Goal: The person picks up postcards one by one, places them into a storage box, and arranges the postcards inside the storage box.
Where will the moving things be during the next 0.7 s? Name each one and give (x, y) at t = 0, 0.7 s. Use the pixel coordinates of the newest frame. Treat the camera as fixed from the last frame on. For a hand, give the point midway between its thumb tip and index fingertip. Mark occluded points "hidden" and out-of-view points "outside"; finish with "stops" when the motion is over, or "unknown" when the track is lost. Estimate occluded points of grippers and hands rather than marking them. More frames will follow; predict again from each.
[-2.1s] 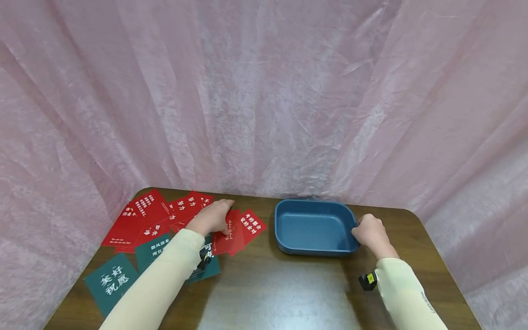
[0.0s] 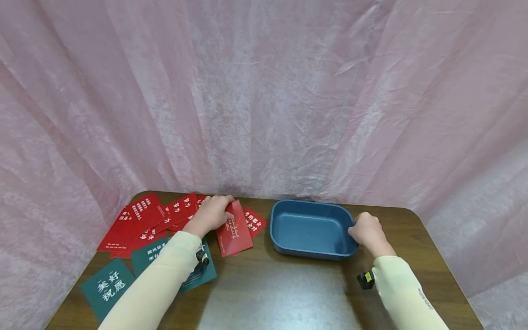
red postcard with English script: (233, 229) (234, 215)
left hand: (233, 208) (226, 200)

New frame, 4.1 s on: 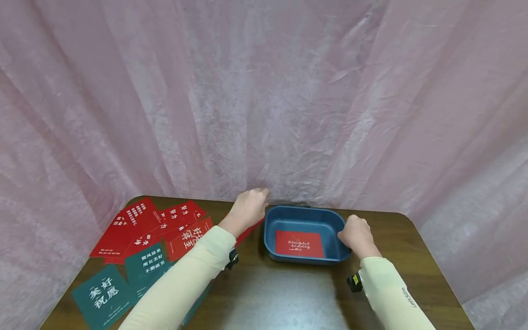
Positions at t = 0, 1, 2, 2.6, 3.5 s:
red postcard reading 考的都会 蒙的全对: (248, 231) (247, 227) (244, 244) (243, 244) (231, 245)
left hand: (266, 201) (255, 220) (249, 228) (249, 229) (231, 220)

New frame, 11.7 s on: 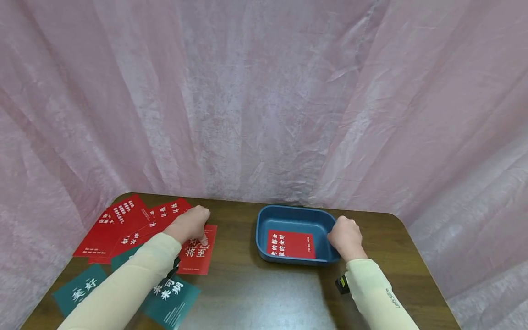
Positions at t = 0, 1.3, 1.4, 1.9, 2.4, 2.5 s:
red postcard reading 好运将至: (196, 250) (197, 246) (197, 244) (203, 236) (206, 227) (207, 224)
left hand: (207, 232) (209, 229) (209, 227) (211, 218) (209, 209) (209, 208)

